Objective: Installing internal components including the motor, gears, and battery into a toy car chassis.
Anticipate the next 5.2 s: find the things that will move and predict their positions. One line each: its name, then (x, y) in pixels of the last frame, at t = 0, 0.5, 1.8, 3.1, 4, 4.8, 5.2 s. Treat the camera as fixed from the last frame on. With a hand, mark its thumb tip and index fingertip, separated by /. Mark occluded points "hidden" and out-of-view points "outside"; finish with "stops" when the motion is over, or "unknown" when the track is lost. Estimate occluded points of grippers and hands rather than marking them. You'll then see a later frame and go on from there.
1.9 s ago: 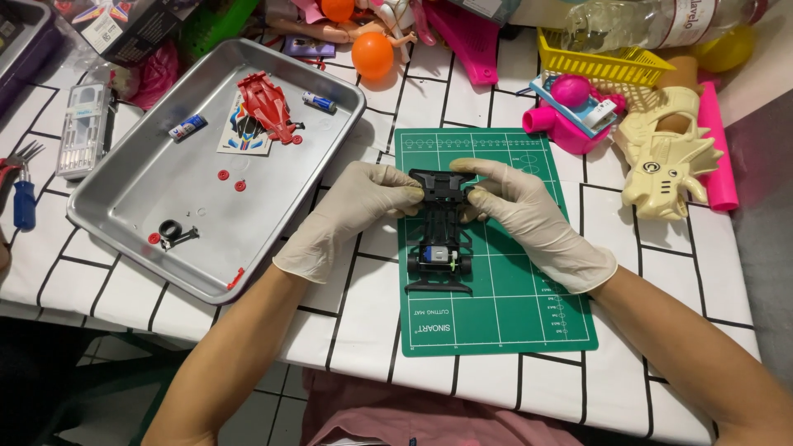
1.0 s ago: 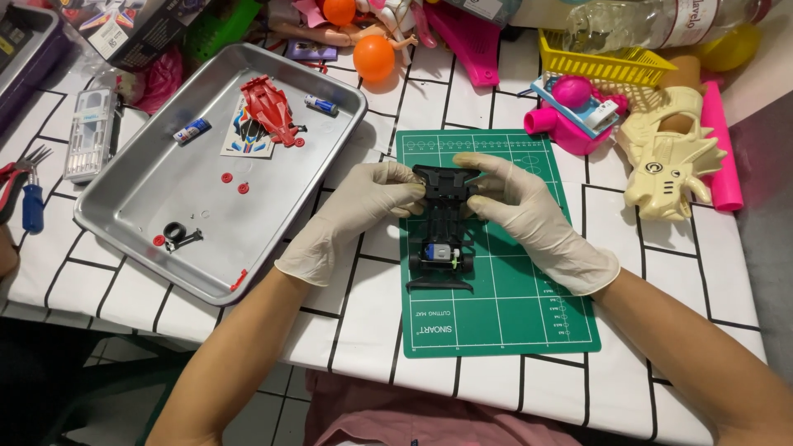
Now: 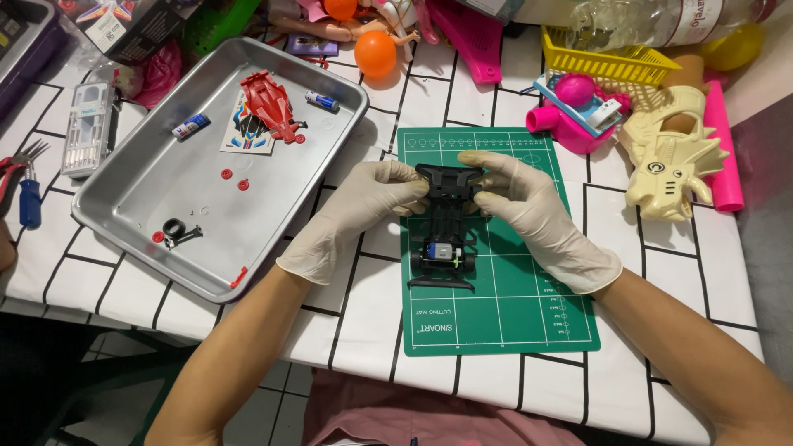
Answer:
left hand: (437, 191)/(426, 190) (435, 189)/(425, 189) (435, 189)/(427, 186) (431, 188)/(430, 188) (424, 189)/(426, 186) (428, 190)/(430, 188) (440, 193)/(444, 183)

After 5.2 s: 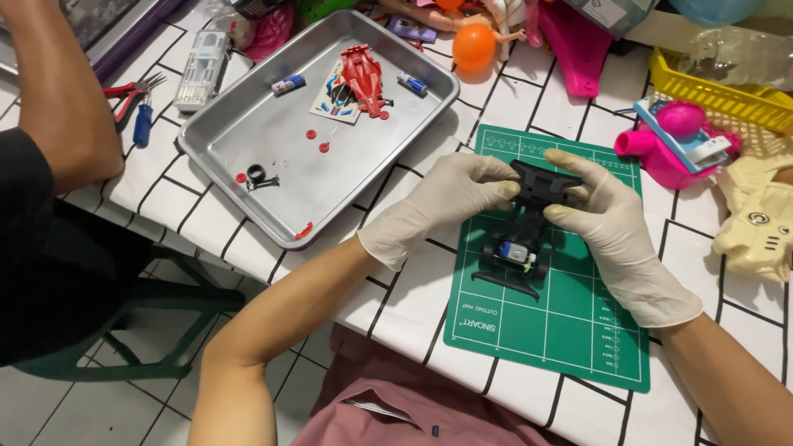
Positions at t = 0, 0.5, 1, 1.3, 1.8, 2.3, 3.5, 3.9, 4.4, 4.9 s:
black toy car chassis: (525, 228) (536, 229) (539, 228) (544, 228) (544, 231) (544, 228) (543, 235) (544, 240) stops
small black rubber tire: (255, 172) (256, 170) (256, 168) (253, 152) (520, 155) (519, 187) (528, 188) (526, 192) stops
left hand: (517, 191)/(521, 183) (341, 146)/(345, 121) (259, 179)/(266, 163) (267, 162)/(267, 151) (523, 167)/(540, 142) (516, 187)/(528, 170) (529, 190)/(530, 176) (524, 195)/(530, 180) (529, 199)/(533, 179) (524, 202)/(527, 179)
right hand: (545, 210)/(551, 157) (553, 199)/(557, 170) (556, 196)/(559, 166) (564, 195)/(561, 163) (550, 200)/(564, 173) (549, 196)/(566, 162) (538, 194)/(596, 125) (535, 201)/(594, 128) (536, 205)/(587, 137) (535, 205)/(584, 137)

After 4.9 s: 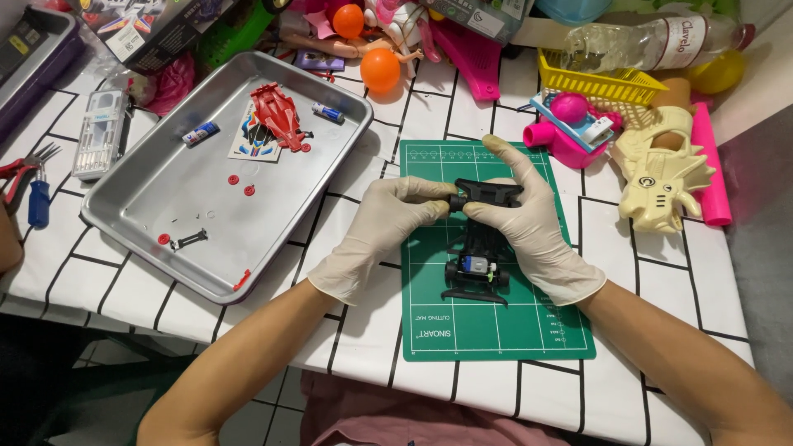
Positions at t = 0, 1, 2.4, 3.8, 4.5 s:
left hand: (452, 208)/(451, 187) (461, 221)/(458, 190) (458, 225)/(457, 198) (457, 212)/(457, 185) (464, 221)/(461, 193)

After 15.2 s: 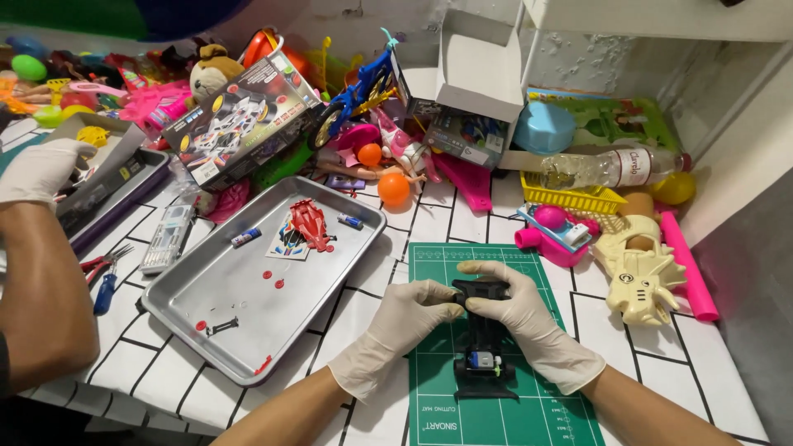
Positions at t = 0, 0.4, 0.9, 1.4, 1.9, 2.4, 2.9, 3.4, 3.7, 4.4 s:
black toy car chassis: (483, 338) (482, 340) (478, 338) (480, 343) (480, 339) (452, 308) (453, 312) (461, 316) (463, 324) (465, 323)
small black rubber tire: (458, 299) (459, 299) (454, 297) (456, 299) (456, 297) (432, 278) (430, 280) (436, 285) (436, 292) (438, 293)
left hand: (460, 312)/(457, 299) (462, 313)/(457, 299) (461, 311)/(456, 296) (464, 313)/(456, 295) (464, 309)/(454, 298) (435, 275)/(435, 272) (431, 269)/(433, 275) (442, 278)/(439, 279) (429, 283)/(421, 267) (347, 230)/(356, 219)
right hand: (464, 303)/(460, 269) (455, 304)/(460, 260) (458, 303)/(463, 259) (454, 306)/(460, 258) (451, 305)/(460, 257) (486, 269)/(473, 248) (479, 275)/(473, 266) (479, 274)/(476, 248) (471, 280)/(465, 259) (469, 289)/(469, 254)

